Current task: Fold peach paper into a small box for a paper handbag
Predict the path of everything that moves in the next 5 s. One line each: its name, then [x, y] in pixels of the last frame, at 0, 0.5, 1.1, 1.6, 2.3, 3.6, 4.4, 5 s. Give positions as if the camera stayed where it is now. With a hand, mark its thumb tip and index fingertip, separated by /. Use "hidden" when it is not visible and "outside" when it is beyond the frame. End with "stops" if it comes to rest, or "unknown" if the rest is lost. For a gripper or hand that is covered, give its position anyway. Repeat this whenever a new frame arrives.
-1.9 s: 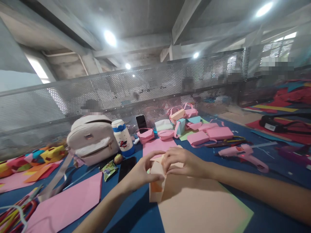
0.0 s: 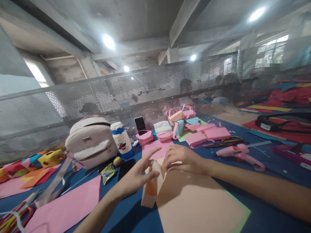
folded peach paper box: [153, 185] [152, 189] [151, 189] [158, 172] [163, 173] [166, 173] [171, 176] [166, 178]
left hand: [161, 170]/[160, 148] [162, 171]/[162, 150] [162, 171]/[159, 147] [162, 166]/[165, 159] [160, 164]/[166, 164] [161, 164]/[162, 165] [162, 164]/[163, 170] [156, 159]/[160, 165]
right hand: [165, 170]/[166, 173] [163, 175]/[165, 171] [162, 176]/[167, 171] [162, 158]/[167, 159] [163, 160]/[166, 161] [166, 156]/[167, 157] [164, 160]/[166, 162] [165, 159]/[170, 155]

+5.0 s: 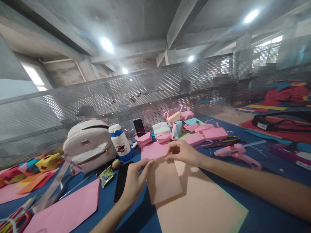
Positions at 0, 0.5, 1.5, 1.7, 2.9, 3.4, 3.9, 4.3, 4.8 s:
left hand: [154, 161]/[158, 167] [155, 162]/[154, 164] [159, 165]/[161, 171] [159, 165]/[161, 172] [165, 172]/[166, 173] [164, 172]/[165, 174] [162, 170]/[164, 173] [159, 167]/[158, 170] [159, 165]/[160, 168]
right hand: [163, 161]/[168, 157] [163, 163]/[167, 159] [168, 173]/[167, 168] [168, 173]/[168, 172] [164, 170]/[162, 168] [163, 171]/[177, 175] [163, 174]/[173, 176] [160, 166]/[170, 172] [160, 166]/[163, 168]

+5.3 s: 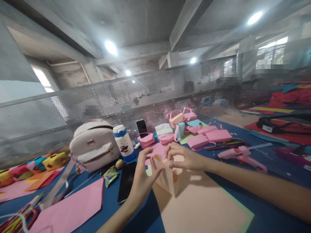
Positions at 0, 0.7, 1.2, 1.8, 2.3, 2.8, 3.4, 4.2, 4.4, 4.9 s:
folded peach paper box: [165, 176] [165, 178] [165, 178] [166, 182] [166, 178] [167, 179] [169, 175] [169, 179] [168, 179] [171, 179]
left hand: [161, 164]/[154, 150] [165, 169]/[165, 156] [166, 171]/[167, 160] [167, 174]/[169, 160] [164, 172]/[166, 159] [165, 171]/[168, 161] [157, 163]/[154, 163] [156, 166]/[157, 157] [156, 166]/[155, 158] [164, 165]/[162, 169]
right hand: [167, 167]/[172, 167] [166, 165]/[164, 160] [168, 168]/[162, 167] [166, 172]/[163, 171] [165, 165]/[166, 161] [165, 164]/[162, 165] [164, 164]/[168, 162] [164, 167]/[160, 165] [163, 165]/[159, 165] [167, 153]/[168, 158]

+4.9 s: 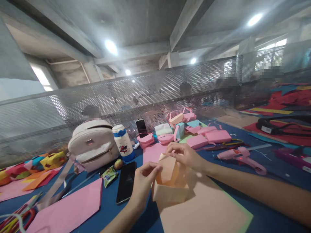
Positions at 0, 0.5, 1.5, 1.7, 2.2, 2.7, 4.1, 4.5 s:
folded peach paper box: [171, 179] [176, 189] [173, 192] [171, 189] [169, 188] [170, 189] [175, 188] [177, 191]
left hand: [163, 165]/[162, 169] [170, 172]/[168, 174] [165, 168]/[169, 171] [163, 165]/[168, 174] [164, 168]/[169, 169] [164, 171]/[170, 168] [167, 169]/[169, 174] [170, 170]/[173, 176]
right hand: [166, 153]/[168, 158] [169, 161]/[166, 165] [169, 166]/[166, 168] [173, 163]/[165, 168] [164, 165]/[165, 163] [164, 166]/[166, 167] [168, 158]/[168, 161] [170, 162]/[165, 169]

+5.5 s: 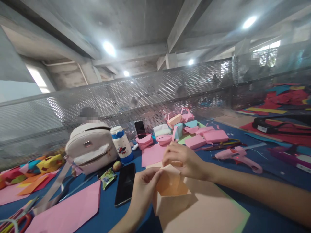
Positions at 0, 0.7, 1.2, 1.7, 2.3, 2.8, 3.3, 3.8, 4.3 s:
folded peach paper box: [172, 190] [169, 189] [167, 188] [166, 186] [166, 185] [165, 186] [164, 187] [162, 188] [161, 186]
left hand: [165, 169]/[169, 171] [162, 168]/[165, 165] [161, 170]/[164, 166] [159, 170]/[163, 165] [160, 169]/[163, 164] [160, 171]/[164, 166] [161, 170]/[165, 169] [161, 171]/[165, 168] [160, 170]/[164, 167]
right hand: [166, 162]/[165, 169] [162, 166]/[164, 168] [165, 162]/[167, 162] [162, 163]/[163, 164] [162, 163]/[165, 163] [163, 162]/[165, 163] [165, 164]/[165, 165] [162, 164]/[164, 165] [164, 159]/[167, 161]

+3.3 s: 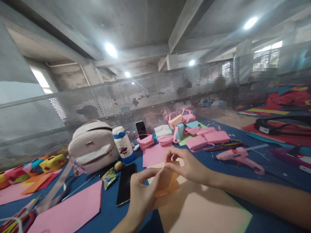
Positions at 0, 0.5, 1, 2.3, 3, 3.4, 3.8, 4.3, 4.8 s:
folded peach paper box: [166, 186] [164, 188] [163, 186] [166, 181] [168, 177] [171, 182] [177, 178] [180, 178] [169, 181]
left hand: [163, 170]/[167, 169] [163, 171]/[167, 168] [162, 170]/[165, 167] [159, 163]/[159, 167] [159, 162]/[161, 168] [159, 162]/[161, 174] [157, 162]/[161, 159] [166, 183]/[166, 179] [157, 162]/[152, 154]
right hand: [167, 164]/[166, 165] [164, 164]/[166, 165] [166, 159]/[168, 161] [167, 151]/[164, 157] [164, 160]/[167, 160] [165, 160]/[168, 162] [166, 154]/[166, 158] [167, 158]/[166, 162] [165, 158]/[169, 161]

